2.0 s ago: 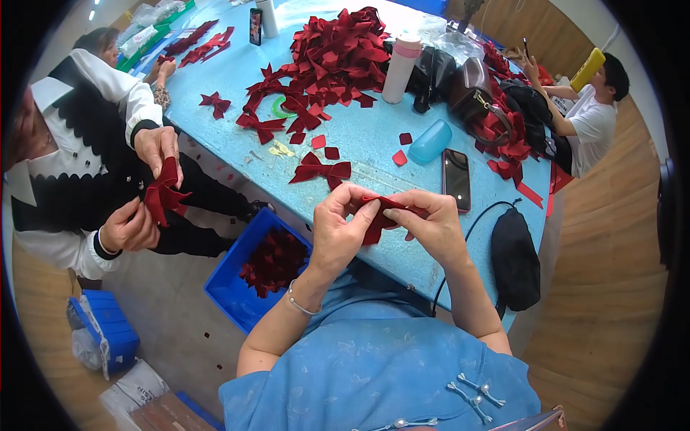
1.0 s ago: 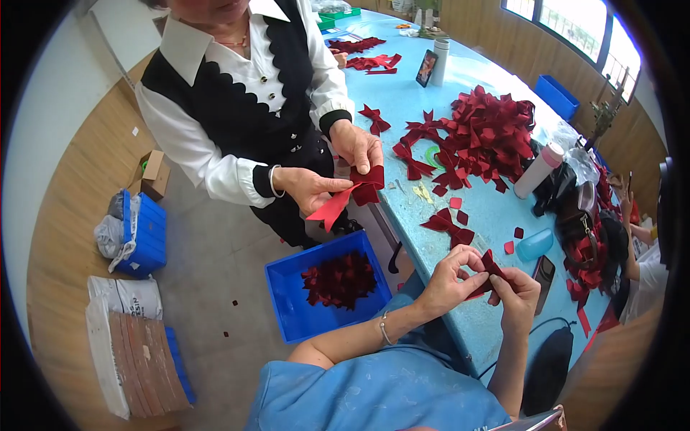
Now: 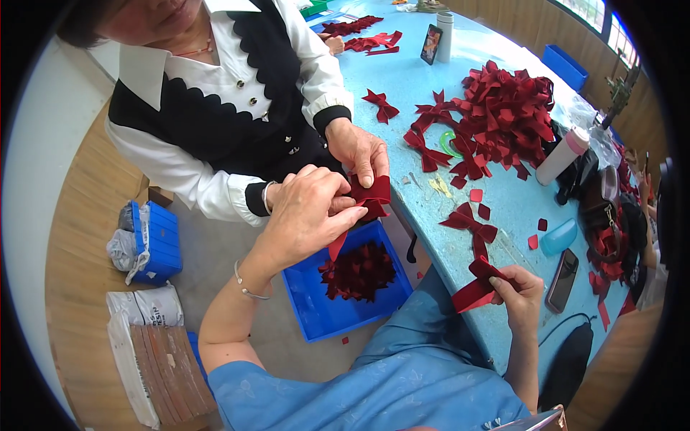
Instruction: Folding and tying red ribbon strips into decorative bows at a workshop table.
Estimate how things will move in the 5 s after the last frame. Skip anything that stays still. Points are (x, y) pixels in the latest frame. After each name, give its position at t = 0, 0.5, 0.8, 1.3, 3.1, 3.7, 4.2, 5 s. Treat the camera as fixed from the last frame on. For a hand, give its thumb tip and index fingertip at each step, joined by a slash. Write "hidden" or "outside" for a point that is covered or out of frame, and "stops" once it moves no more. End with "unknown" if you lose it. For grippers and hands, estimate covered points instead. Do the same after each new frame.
folded red velvet ribbon: (479, 284) (477, 280) (478, 281) (474, 282) (418, 237) (415, 220) (417, 212) (392, 231)
red velvet ribbon with notched ends: (367, 199) (363, 197) (365, 192) (364, 184) (373, 162) (380, 154) (383, 159) (375, 155)
left hand: (360, 208)/(341, 192) (358, 208)/(335, 202) (362, 201)/(342, 197) (354, 182)/(338, 179) (361, 158)/(361, 151) (367, 145)/(367, 147) (364, 150)/(363, 153) (334, 146)/(348, 127)
right hand: (494, 279)/(493, 278) (491, 273)/(491, 271) (492, 273)/(492, 271) (488, 276)/(487, 274) (435, 231)/(439, 222) (432, 213)/(435, 205) (433, 211)/(433, 199) (412, 231)/(411, 223)

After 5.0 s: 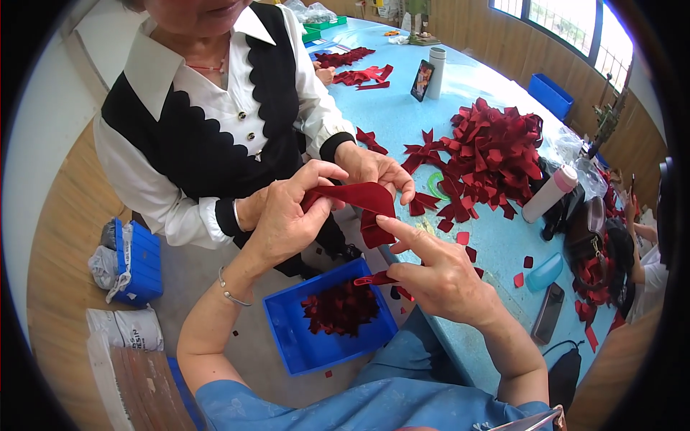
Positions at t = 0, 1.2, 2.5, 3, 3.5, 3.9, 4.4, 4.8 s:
folded red velvet ribbon: (382, 280) (372, 287) (379, 266) (378, 277) (383, 267) (392, 269) (389, 267) (379, 276)
red velvet ribbon with notched ends: (369, 205) (372, 200) (375, 177) (377, 191) (370, 190) (370, 186) (374, 184) (385, 185)
left hand: (326, 193)/(342, 175) (335, 189)/(365, 173) (358, 178)/(377, 178) (365, 178)/(385, 173) (370, 184)/(385, 170) (390, 180)/(409, 194) (389, 207)/(411, 202) (404, 211)/(420, 184)
right hand: (402, 279)/(402, 272) (398, 296)/(395, 288) (405, 274)/(401, 268) (402, 286)/(400, 279) (407, 272)/(411, 267) (413, 269)/(414, 264) (411, 267)/(411, 258) (395, 276)/(395, 266)

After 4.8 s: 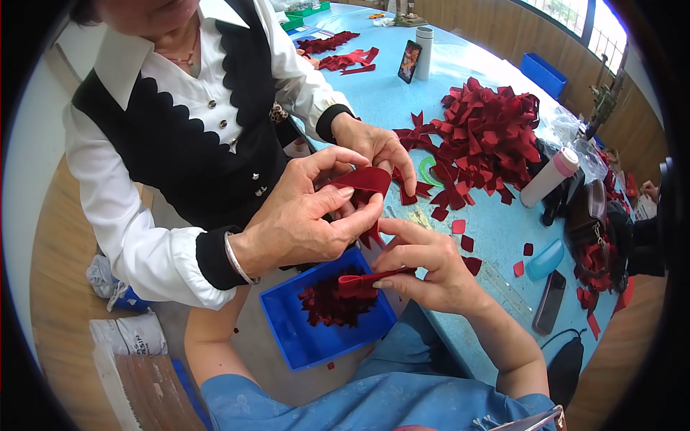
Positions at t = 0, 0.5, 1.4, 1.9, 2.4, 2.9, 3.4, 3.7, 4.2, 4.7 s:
folded red velvet ribbon: (367, 282) (364, 288) (380, 288) (368, 282) (376, 280) (367, 296) (383, 285) (377, 297) (363, 321) (358, 341)
red velvet ribbon with notched ends: (367, 183) (368, 187) (374, 194) (358, 193) (365, 197) (364, 189) (359, 182) (365, 188) (363, 199) (358, 202)
left hand: (389, 211)/(407, 179) (372, 188)/(387, 162) (376, 195)/(398, 163) (352, 181)/(373, 147) (370, 198)/(393, 153) (385, 210)/(394, 221) (388, 188)/(402, 183) (372, 203)/(386, 194) (363, 202)/(374, 151) (359, 198)/(371, 150)
right hand: (384, 282)/(383, 272) (379, 290)/(382, 280) (413, 287)/(413, 279) (400, 285)/(402, 277) (403, 281)/(400, 273) (395, 298)/(391, 287) (408, 275)/(407, 262) (407, 294)/(406, 284) (397, 318)/(392, 313) (391, 331)/(389, 328)

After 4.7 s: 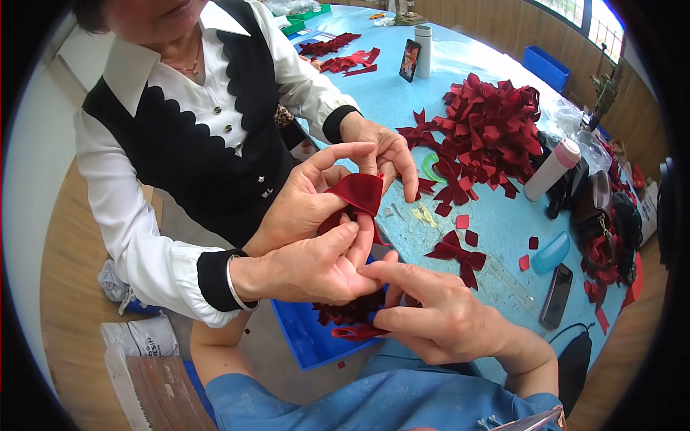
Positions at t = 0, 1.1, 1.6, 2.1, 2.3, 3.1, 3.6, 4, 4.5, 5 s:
folded red velvet ribbon: (360, 331) (351, 324) (355, 326) (357, 320) (356, 326) (353, 336) (351, 334) (348, 333) (346, 325) (346, 325)
red velvet ribbon with notched ends: (359, 197) (352, 201) (363, 204) (366, 207) (370, 208) (369, 224) (363, 229) (359, 232) (356, 224) (353, 227)
left hand: (360, 193)/(370, 147) (362, 200)/(374, 153) (373, 204)/(383, 159) (379, 209)/(390, 162) (381, 213)/(393, 166) (383, 228)/(389, 175) (380, 273)/(388, 197) (366, 277)/(381, 209) (370, 240)/(374, 189) (355, 272)/(373, 242)
right hand: (393, 321)/(389, 317) (387, 320)/(378, 317) (391, 324)/(382, 319) (396, 317)/(387, 311) (393, 321)/(385, 316) (389, 326)/(376, 325) (388, 324)/(375, 322) (383, 322)/(370, 321) (380, 315)/(369, 315) (379, 315)/(368, 313)

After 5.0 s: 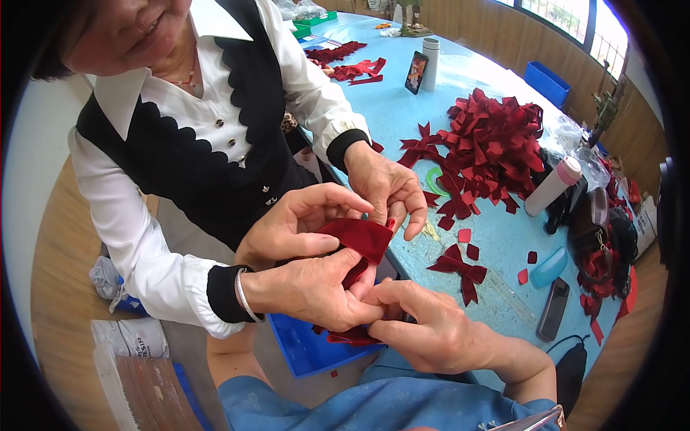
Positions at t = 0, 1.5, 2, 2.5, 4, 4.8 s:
folded red velvet ribbon: (356, 337) (361, 332) (366, 332) (367, 335) (368, 339) (376, 342)
red velvet ribbon with notched ends: (362, 239) (382, 235) (385, 229) (383, 234) (386, 235) (396, 242)
left hand: (362, 284)/(383, 255) (378, 259)/(376, 224) (384, 259)/(386, 222) (376, 252)/(383, 229) (389, 158)/(398, 151) (399, 169)/(410, 154)
right hand: (388, 328)/(379, 326) (392, 326)/(383, 321) (394, 326)/(387, 321) (394, 328)/(387, 322) (393, 335)/(389, 327) (398, 339)/(392, 331)

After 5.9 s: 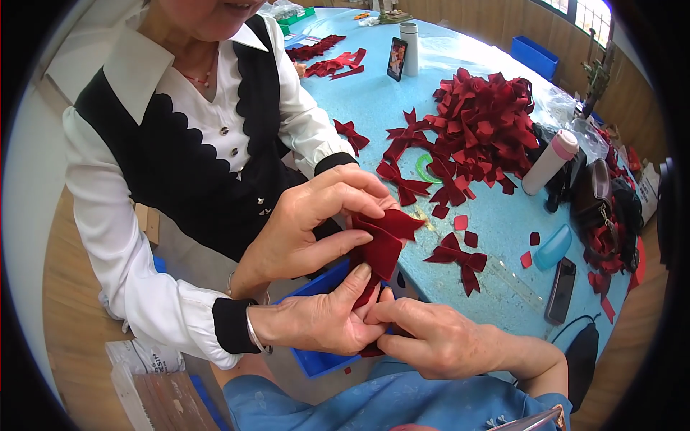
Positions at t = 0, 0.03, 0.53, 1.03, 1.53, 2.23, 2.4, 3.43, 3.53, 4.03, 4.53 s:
folded red velvet ribbon: (372, 349) (372, 349) (406, 273) (404, 216) (415, 187) (413, 189) (411, 182) (431, 272) (426, 269) (398, 251) (407, 264)
red velvet ribbon with notched ends: (383, 244) (381, 244) (375, 231) (378, 223) (390, 225) (383, 232) (385, 225) (376, 236) (376, 235) (378, 230) (388, 232)
left hand: (367, 235)/(381, 205) (367, 236)/(380, 206) (363, 233)/(372, 189) (364, 225)/(369, 177) (376, 223)/(377, 167) (369, 221)/(378, 193) (372, 216)/(383, 186) (362, 218)/(367, 204) (363, 219)/(368, 204) (367, 220)/(375, 203) (379, 225)/(386, 200)
right hand: (397, 350)/(384, 341) (397, 349)/(385, 341) (429, 258)/(431, 250) (420, 216)/(422, 205) (431, 180)/(426, 177) (422, 177)/(416, 173) (421, 172)/(413, 169) (454, 260)/(448, 253) (442, 263)/(438, 254) (417, 260)/(418, 245) (420, 264)/(417, 250)

